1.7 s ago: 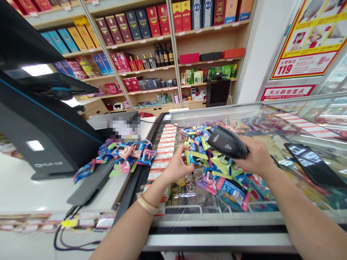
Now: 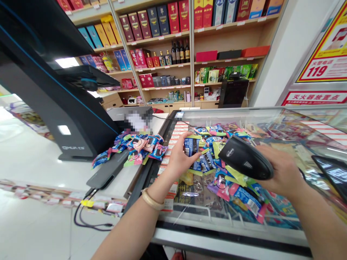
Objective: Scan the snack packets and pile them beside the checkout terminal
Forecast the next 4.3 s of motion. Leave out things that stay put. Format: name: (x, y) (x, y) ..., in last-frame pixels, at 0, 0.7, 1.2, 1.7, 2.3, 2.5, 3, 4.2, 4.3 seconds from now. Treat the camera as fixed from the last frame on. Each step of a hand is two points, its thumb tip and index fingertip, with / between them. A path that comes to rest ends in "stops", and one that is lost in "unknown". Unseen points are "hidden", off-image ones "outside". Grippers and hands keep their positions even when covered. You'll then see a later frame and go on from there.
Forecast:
black handheld barcode scanner: (246, 159) (231, 172) (239, 162) (245, 155) (245, 150) (244, 150) (242, 152) (242, 159) (244, 158)
blue and green snack packet: (191, 146) (195, 149) (170, 134) (123, 137) hidden hidden hidden hidden hidden
blue and green snack packet: (196, 166) (196, 166) (196, 166) (196, 166) (196, 166) (194, 163) (187, 148) (171, 134) (142, 131)
left hand: (201, 154)/(193, 135) (201, 159)/(197, 136) (177, 138)/(166, 123) (138, 137)/(118, 133) (196, 155)/(193, 139) (200, 173)/(195, 156) (190, 156)/(187, 141) (177, 138)/(162, 121) (149, 131)/(129, 120)
right hand: (247, 167)/(242, 156) (239, 178)/(231, 169) (244, 169)/(238, 159) (249, 163)/(245, 154) (248, 159)/(246, 152) (247, 160)/(244, 152) (246, 161)/(242, 152) (246, 166)/(240, 154) (247, 167)/(242, 153)

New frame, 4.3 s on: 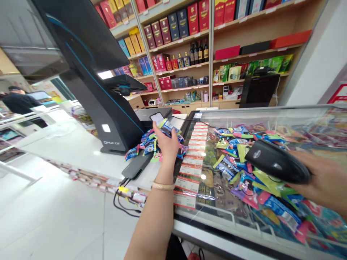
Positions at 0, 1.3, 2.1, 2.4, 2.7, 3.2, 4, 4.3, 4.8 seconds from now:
black handheld barcode scanner: (277, 162) (276, 154) (269, 160) (270, 161) (275, 160) (280, 159) (286, 146) (282, 147) (281, 149)
blue and green snack packet: (227, 168) (229, 165) (224, 144) (224, 144) (220, 144) (156, 127) hidden hidden hidden
blue and pink snack packet: (245, 189) (245, 189) (245, 189) (245, 189) (245, 189) (245, 189) (245, 189) (249, 190) (231, 169)
left hand: (172, 129)/(155, 120) (230, 175)/(226, 157) (218, 142)/(211, 144) (218, 143)/(210, 145) (217, 144)/(207, 147) (156, 130)/(154, 131) (237, 166)/(237, 152) (259, 203)/(254, 169) (224, 180)/(234, 162)
right hand: (280, 173)/(275, 157) (282, 165)/(276, 156) (274, 170)/(266, 157) (274, 170)/(266, 159) (278, 171)/(270, 156) (284, 167)/(281, 158) (283, 158)/(286, 149) (281, 158)/(281, 148) (283, 159)/(281, 148)

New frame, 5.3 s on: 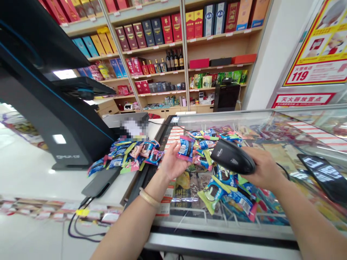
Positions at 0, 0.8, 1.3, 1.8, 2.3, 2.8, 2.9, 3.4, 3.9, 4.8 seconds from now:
black handheld barcode scanner: (233, 157) (224, 164) (229, 160) (236, 154) (242, 146) (239, 146) (238, 147) (225, 166) (222, 167) (235, 155)
blue and pink snack packet: (185, 148) (188, 149) (179, 143) (138, 141) hidden hidden hidden hidden hidden hidden
blue and green snack packet: (212, 194) (212, 194) (212, 194) (212, 194) (212, 194) (203, 169) (193, 161) (186, 152) (188, 152) (122, 139)
left hand: (180, 140)/(190, 143) (186, 149)/(189, 143) (182, 149)/(181, 135) (142, 145)/(138, 135) (199, 167)/(197, 157) (206, 181)/(208, 168) (196, 158)/(199, 153) (184, 144)/(189, 141) (189, 145)/(193, 144) (125, 143)/(120, 134)
right hand: (237, 165)/(231, 157) (230, 172)/(223, 167) (233, 167)/(227, 159) (239, 163)/(236, 156) (243, 154)/(243, 149) (241, 155)/(239, 147) (241, 156)/(239, 147) (230, 173)/(223, 164) (225, 176)/(225, 171) (239, 164)/(236, 156)

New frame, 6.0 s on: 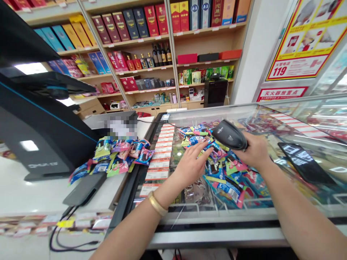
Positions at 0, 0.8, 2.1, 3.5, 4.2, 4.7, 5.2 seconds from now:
black handheld barcode scanner: (230, 136) (227, 139) (221, 150) (226, 142) (220, 145) (214, 157) (212, 158)
blue and pink snack packet: hidden (184, 144) (161, 143) (153, 150) stops
blue and pink snack packet: hidden hidden hidden (192, 157) (186, 155) (176, 146) (178, 145)
left hand: (203, 161)/(213, 150) (184, 143)/(185, 142) (165, 145)/(160, 136) (184, 153)/(193, 147) (184, 163)/(188, 152) (183, 152)/(176, 140) (184, 150)/(180, 142)
right hand: (230, 145)/(230, 137) (229, 148)/(228, 140) (225, 158)/(221, 152) (227, 150)/(225, 141) (223, 154)/(220, 145) (219, 164)/(213, 156) (218, 165)/(212, 157)

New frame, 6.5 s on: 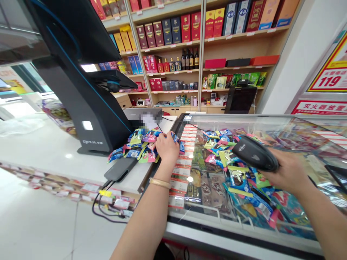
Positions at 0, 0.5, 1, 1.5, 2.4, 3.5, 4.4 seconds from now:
black handheld barcode scanner: (255, 154) (264, 145) (259, 146) (262, 146) (249, 157) (264, 145) (259, 152)
blue and green snack packet: (239, 181) (239, 181) (242, 179) (222, 158) (207, 145) (181, 145) (181, 145)
left hand: (174, 142)/(172, 135) (207, 152)/(207, 139) (246, 198)/(248, 173) (227, 165)/(224, 155) (210, 147)/(203, 134) (215, 157)/(214, 141) (206, 144)/(209, 143)
right hand: (258, 163)/(255, 155) (263, 156)/(264, 149) (260, 156)/(259, 150) (262, 156)/(263, 151) (255, 167)/(251, 163) (264, 156)/(263, 146) (260, 162)/(258, 156)

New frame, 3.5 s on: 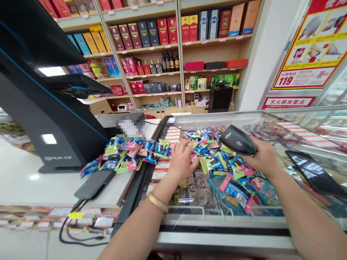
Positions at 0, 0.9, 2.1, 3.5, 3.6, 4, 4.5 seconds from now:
black handheld barcode scanner: (238, 141) (234, 147) (226, 156) (233, 145) (233, 144) (233, 147) (222, 164)
blue and green snack packet: hidden (190, 143) (187, 142) (154, 143) stops
blue and pink snack packet: hidden (203, 159) (203, 159) (203, 163) (202, 165) (185, 147) (183, 148)
left hand: (197, 157)/(195, 142) (187, 146)/(191, 144) (188, 145)/(187, 136) (198, 170)/(203, 158) (199, 172)/(203, 160) (181, 139)/(189, 145) (178, 140)/(187, 145)
right hand: (238, 150)/(237, 142) (235, 156)/(233, 151) (230, 164)/(224, 156) (234, 154)/(233, 147) (235, 154)/(233, 147) (234, 157)/(232, 149) (226, 170)/(223, 167)

